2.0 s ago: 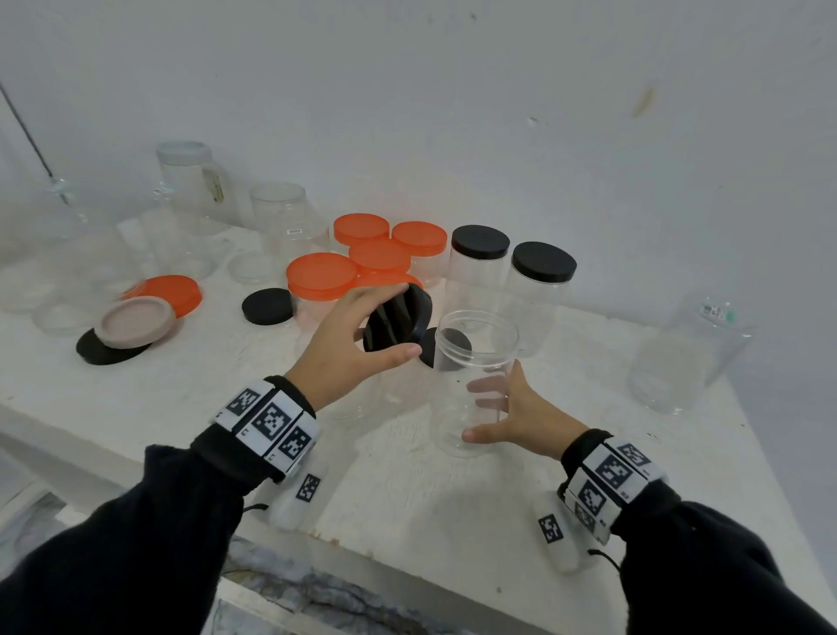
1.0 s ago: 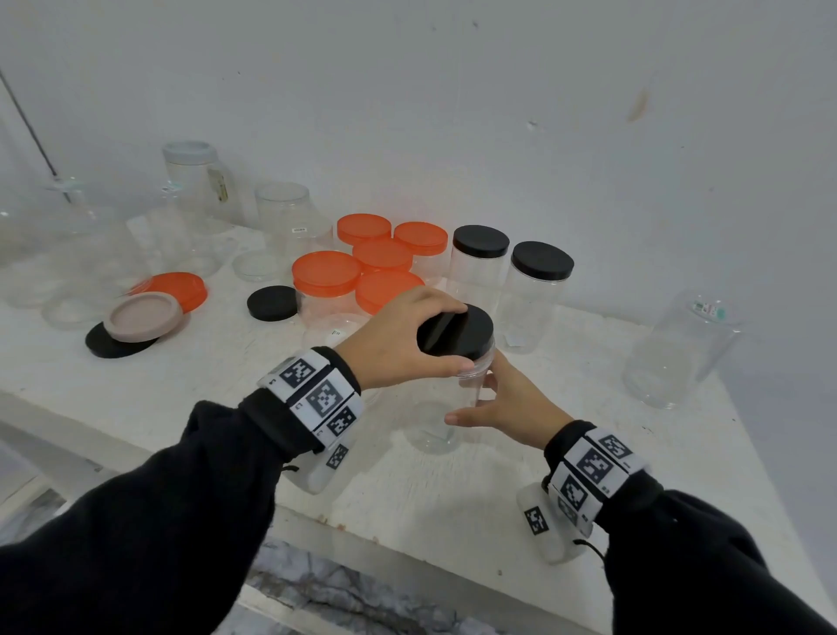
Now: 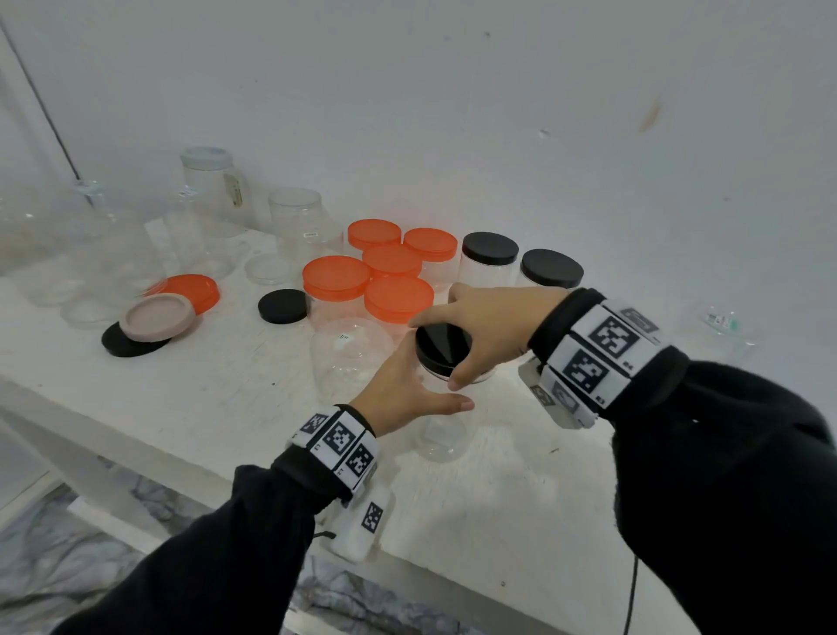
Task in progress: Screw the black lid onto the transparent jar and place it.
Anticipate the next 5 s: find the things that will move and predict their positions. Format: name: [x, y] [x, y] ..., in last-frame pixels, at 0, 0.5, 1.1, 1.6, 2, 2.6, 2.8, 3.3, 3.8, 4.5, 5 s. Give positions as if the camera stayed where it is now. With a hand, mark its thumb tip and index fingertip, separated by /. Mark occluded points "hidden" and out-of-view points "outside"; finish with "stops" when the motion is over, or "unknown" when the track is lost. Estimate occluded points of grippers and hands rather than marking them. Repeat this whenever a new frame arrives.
right hand: [442, 383]/[404, 313] [470, 388]/[409, 336] [464, 391]/[405, 342] [415, 371]/[435, 327] [419, 365]/[427, 326] [412, 359]/[432, 316] [459, 395]/[407, 342] [462, 393]/[407, 331] [452, 394]/[406, 328] [407, 364]/[438, 328] [417, 373]/[425, 329]

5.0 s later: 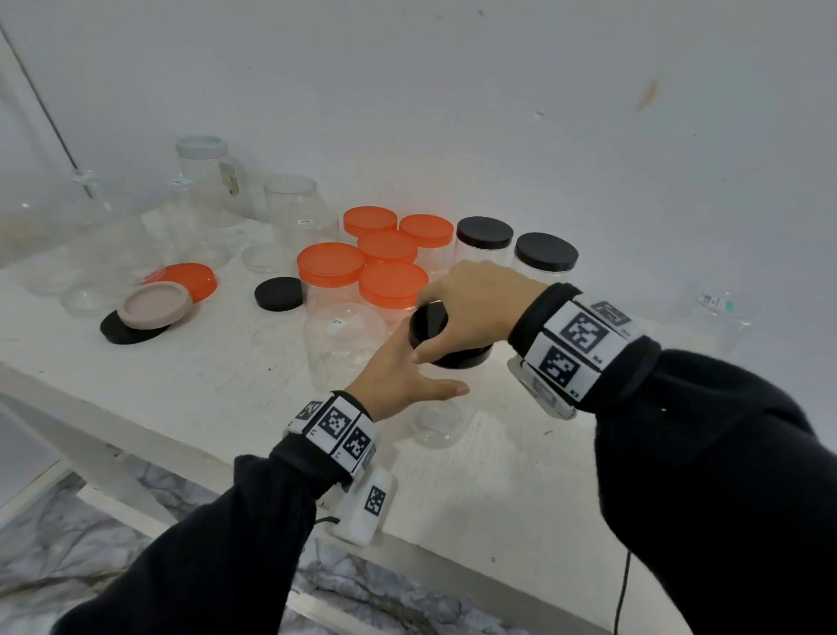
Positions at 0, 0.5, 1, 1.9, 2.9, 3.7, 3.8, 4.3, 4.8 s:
black lid: [449, 336] [448, 335] [503, 326] [604, 270] [612, 267] stops
tall transparent jar: [443, 395] [443, 396] [494, 383] [588, 318] [596, 315] stops
black lid: hidden hidden [446, 335] [446, 335] [446, 335] [459, 336] [461, 336] [454, 362] [432, 347]
tall transparent jar: [704, 323] [704, 323] [704, 323] [704, 323] [704, 323] [731, 344] [728, 346] [652, 349] [569, 349]
left hand: [471, 385]/[447, 310] [469, 383]/[441, 310] [414, 341]/[413, 314] [393, 322]/[377, 313] [381, 321]/[383, 303] [475, 363]/[470, 318] [475, 365]/[472, 322] [462, 387]/[468, 344] [440, 379]/[452, 316]
right hand: [407, 354]/[415, 312] [426, 363]/[400, 311] [487, 352]/[468, 294] [579, 304]/[604, 260] [661, 314]/[696, 272] [668, 372]/[673, 300] [664, 376]/[667, 305] [608, 387]/[616, 312] [556, 393]/[597, 347]

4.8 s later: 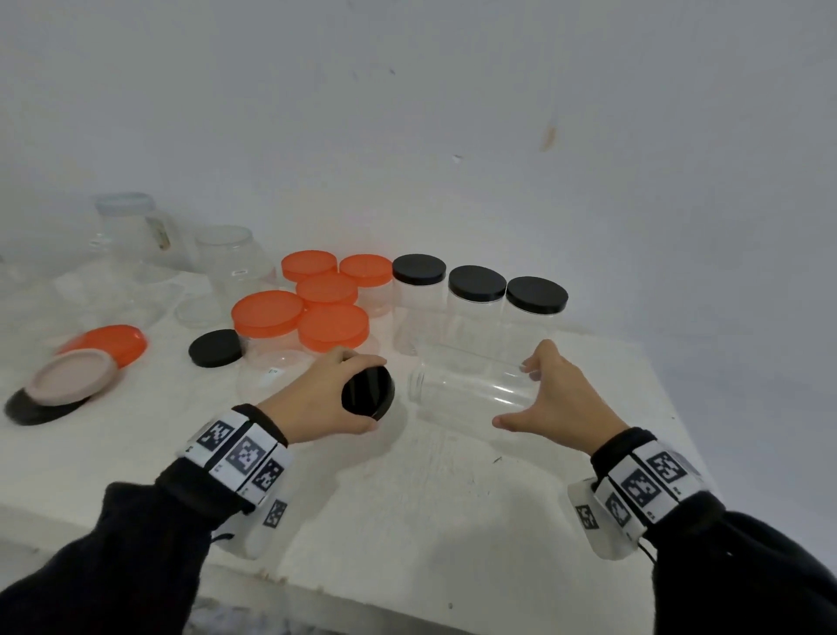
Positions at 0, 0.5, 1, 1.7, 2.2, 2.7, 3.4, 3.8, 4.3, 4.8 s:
black lid: [368, 391] [323, 366] [323, 364] [394, 359] [416, 361] [406, 362] [405, 374] [410, 375] stops
tall transparent jar: [473, 389] [419, 403] [397, 405] [394, 422] [397, 424] [385, 425] [378, 441] [385, 440] stops
left hand: [379, 423]/[387, 357] [341, 401]/[345, 323] [345, 399]/[337, 323] [411, 385]/[399, 324] [435, 386]/[427, 331] [431, 430]/[371, 333] [435, 421]/[409, 353] stops
right hand: [493, 422]/[526, 372] [439, 434]/[460, 379] [413, 446]/[433, 387] [404, 441]/[422, 388] [402, 440]/[422, 381] [409, 392]/[415, 297] [428, 407]/[370, 361] [433, 410]/[369, 369] [370, 395]/[397, 350] [363, 393]/[402, 353]

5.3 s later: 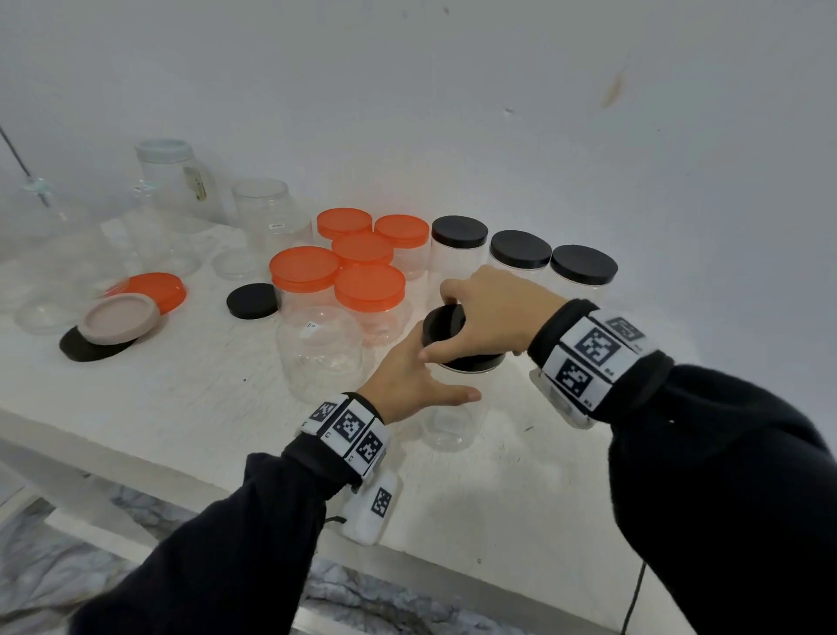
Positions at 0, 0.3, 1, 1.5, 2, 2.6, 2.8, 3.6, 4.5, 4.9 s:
black lid: [463, 339] [460, 338] [464, 340] [464, 341] [462, 342] [461, 341] [464, 342] [516, 314] [546, 285] [544, 285]
tall transparent jar: [454, 398] [453, 398] [453, 398] [452, 398] [453, 399] [453, 399] [455, 398] [505, 369] [532, 341] [530, 341]
round transparent jar: [320, 352] [320, 352] [320, 352] [320, 352] [320, 352] [320, 352] [320, 352] [320, 352] [335, 361] [372, 369]
left hand: [477, 389]/[454, 318] [481, 391]/[456, 319] [483, 392]/[455, 319] [487, 392]/[459, 320] [485, 393]/[456, 319] [488, 395]/[455, 322] [486, 393]/[456, 321] [393, 334]/[394, 303] [362, 353]/[335, 311] [402, 375]/[390, 323]
right hand: [419, 352]/[449, 312] [457, 375]/[416, 320] [420, 352]/[448, 311] [417, 346]/[455, 317] [420, 354]/[456, 316] [441, 376]/[428, 313] [437, 371]/[421, 316] [498, 348]/[495, 283] [531, 320]/[540, 277] [529, 318]/[539, 274]

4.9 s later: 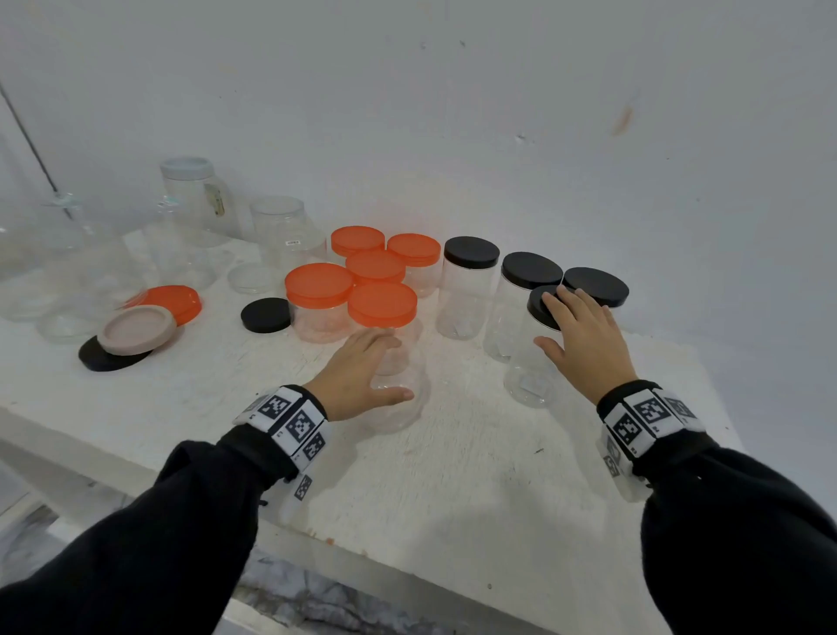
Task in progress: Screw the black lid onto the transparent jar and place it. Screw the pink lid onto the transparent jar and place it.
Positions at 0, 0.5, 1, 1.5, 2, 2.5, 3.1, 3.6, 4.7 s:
black lid: [555, 306] [587, 313] stops
round transparent jar: [383, 386] [389, 379] [399, 363] stops
pink lid: [136, 330] [136, 330] [136, 330] [127, 321] [88, 282] outside outside outside [37, 185]
transparent jar with yellow label: [24, 272] [24, 272] [24, 272] [24, 272] [24, 272] [24, 272] [12, 263] outside [226, 255]
left hand: [414, 393]/[402, 341] [392, 364]/[384, 323] [186, 337]/[186, 314] [147, 362]/[174, 302] [116, 327]/[160, 270] outside outside outside [72, 219]/[75, 154]
right hand: [539, 339]/[549, 296] [499, 333]/[512, 293] [249, 324]/[260, 300] [284, 297]/[299, 267] [289, 292]/[303, 270] [41, 230]/[53, 207] outside outside [152, 259]/[223, 239]

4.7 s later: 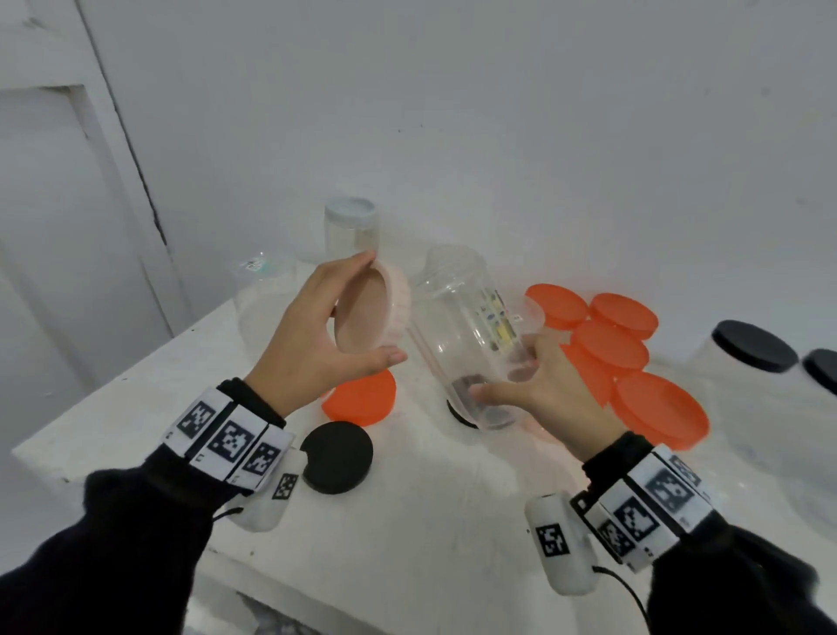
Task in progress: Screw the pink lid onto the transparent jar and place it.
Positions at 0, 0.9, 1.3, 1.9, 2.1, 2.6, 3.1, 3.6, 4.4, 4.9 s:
pink lid: [371, 309] [449, 355] [497, 381] [496, 391] [493, 390] [479, 387] [473, 404] [476, 392] [479, 395] [480, 399]
transparent jar with yellow label: [468, 347] [492, 416] [488, 440] [475, 447] [475, 454] [468, 452] [466, 460] stops
left hand: [402, 350]/[376, 249] [475, 391]/[460, 310] [516, 420]/[510, 328] [517, 457]/[505, 324] [495, 464]/[461, 320] [494, 445]/[469, 358] [484, 447]/[486, 367] [492, 464]/[471, 363] [493, 459]/[471, 364] [493, 457]/[473, 368]
right hand: [460, 386]/[502, 343] [482, 489]/[507, 394] [481, 483]/[505, 410] [480, 496]/[501, 401] [521, 433]/[547, 331] [468, 427]/[446, 339] [505, 451]/[421, 380] [454, 441]/[445, 338] [451, 428]/[449, 354] [446, 436]/[434, 361]

